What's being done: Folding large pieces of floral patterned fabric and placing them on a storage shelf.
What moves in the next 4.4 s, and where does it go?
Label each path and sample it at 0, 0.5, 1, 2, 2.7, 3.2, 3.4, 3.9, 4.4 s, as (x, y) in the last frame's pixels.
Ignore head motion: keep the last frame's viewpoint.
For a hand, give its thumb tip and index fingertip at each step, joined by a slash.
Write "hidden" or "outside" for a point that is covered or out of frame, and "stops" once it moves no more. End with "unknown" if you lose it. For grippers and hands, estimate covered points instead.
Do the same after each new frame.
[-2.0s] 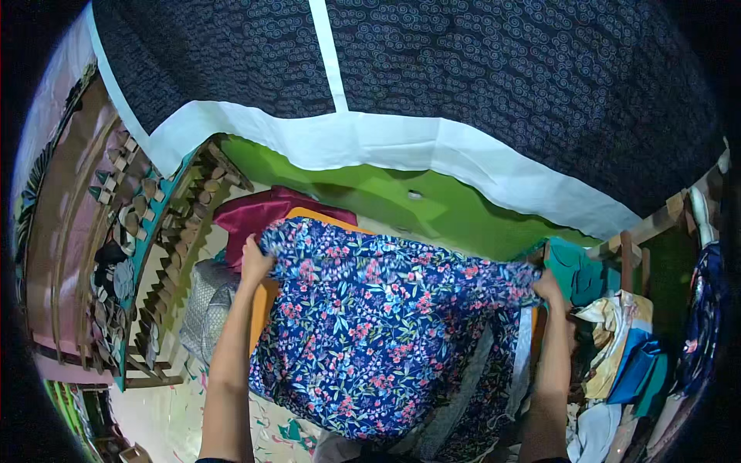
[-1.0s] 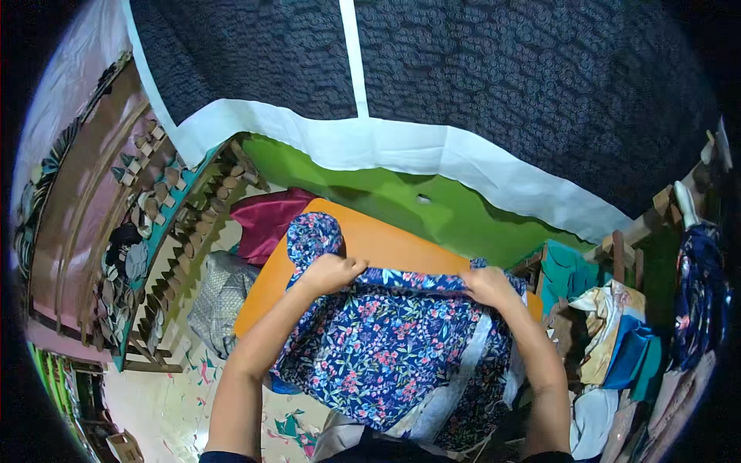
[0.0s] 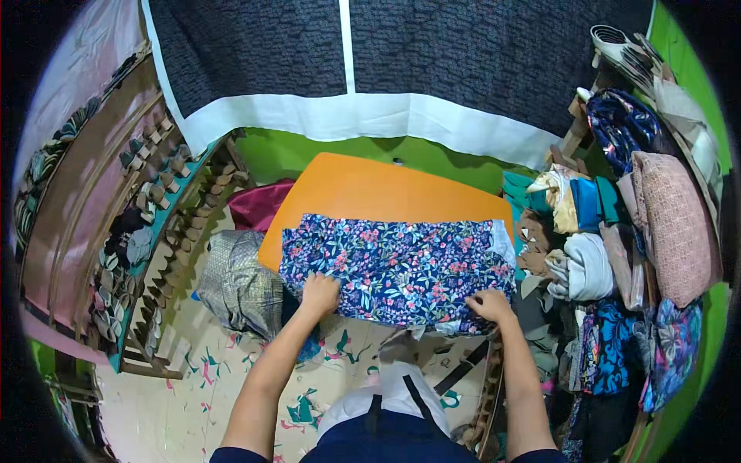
navy floral fabric: (399, 272) (405, 274) (411, 252) (387, 241) (377, 241) (371, 224) (373, 226) (381, 239) (387, 242)
left hand: (338, 295)/(334, 287) (348, 240)/(337, 224) (347, 199)/(338, 199) (337, 200)/(328, 192) (329, 204)/(335, 200) (310, 187)/(308, 185) (308, 187)/(305, 186) (310, 204)/(309, 202) (338, 198)/(335, 194)
right hand: (470, 302)/(478, 299) (461, 240)/(470, 224) (481, 209)/(486, 208) (398, 206)/(399, 194) (388, 200)/(388, 198) (390, 185)/(392, 185) (395, 189)/(398, 189) stops

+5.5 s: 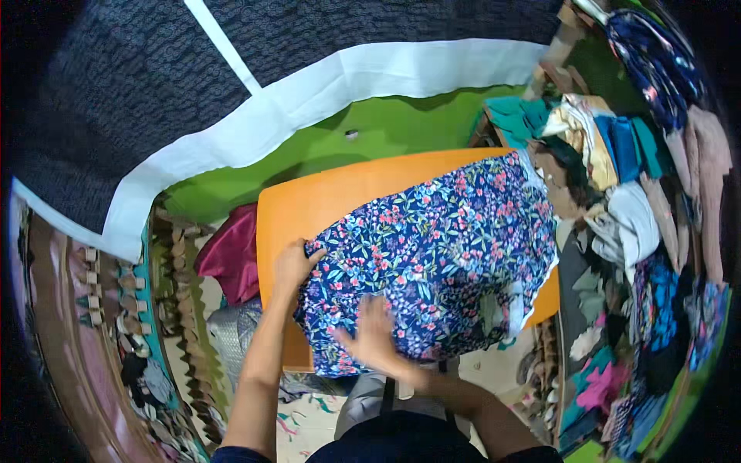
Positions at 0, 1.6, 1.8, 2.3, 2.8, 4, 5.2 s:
navy floral fabric: (428, 260) (510, 254) (486, 246) (483, 245) (484, 253) (493, 233) (488, 228)
left hand: (326, 250)/(307, 244) (500, 155)/(499, 156) (516, 204)/(503, 189) (471, 322)/(469, 301) (462, 338)/(442, 329) (476, 304)/(473, 281) (465, 304)/(470, 278)
right hand: (343, 326)/(370, 292) (552, 237)/(538, 229) (549, 231)/(553, 217) (514, 276)/(512, 258) (518, 307)/(525, 297) (524, 271)/(516, 256) (507, 297)/(500, 298)

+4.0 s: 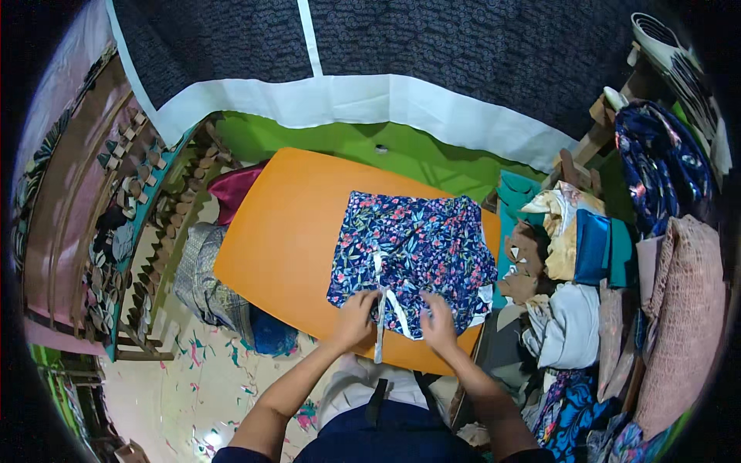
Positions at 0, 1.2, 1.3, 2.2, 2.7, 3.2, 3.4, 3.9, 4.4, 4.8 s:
navy floral fabric: (413, 260) (414, 257) (413, 259) (410, 258) (396, 275) (387, 291) (377, 288) (378, 285) (371, 286) (372, 290)
left hand: (369, 314)/(374, 291) (363, 311)/(376, 289) (362, 311)/(375, 290) (354, 310)/(364, 298) (340, 327)/(343, 320) (335, 282)/(335, 276) (340, 260)/(332, 250) (394, 320)/(391, 287) (412, 321)/(421, 299) (409, 315)/(415, 294)
right hand: (427, 311)/(425, 292) (400, 326)/(395, 324) (421, 285)/(415, 282) (437, 321)/(417, 307) (410, 340)/(397, 323) (421, 277)/(408, 261) (415, 250)/(421, 234) (402, 301)/(399, 285) (452, 288)/(462, 271) (426, 287)/(439, 275)

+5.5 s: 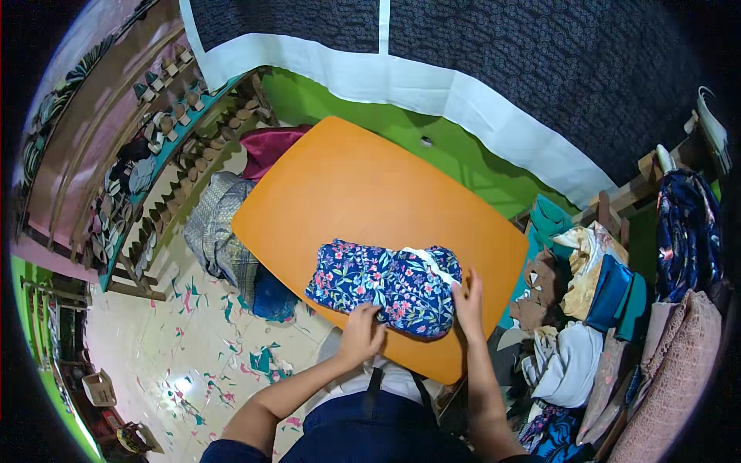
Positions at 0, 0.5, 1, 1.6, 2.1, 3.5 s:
navy floral fabric: (384, 286) (380, 286) (383, 288) (394, 291) (429, 349) hidden
left hand: (386, 331)/(383, 310) (381, 299)/(359, 277) (367, 304)/(367, 300) (374, 284)/(383, 279) (376, 324)/(430, 322) unknown
right hand: (454, 283)/(468, 270) (424, 306)/(424, 307) (404, 303)/(404, 292) (409, 306)/(403, 293) (367, 377)/(410, 373) unknown

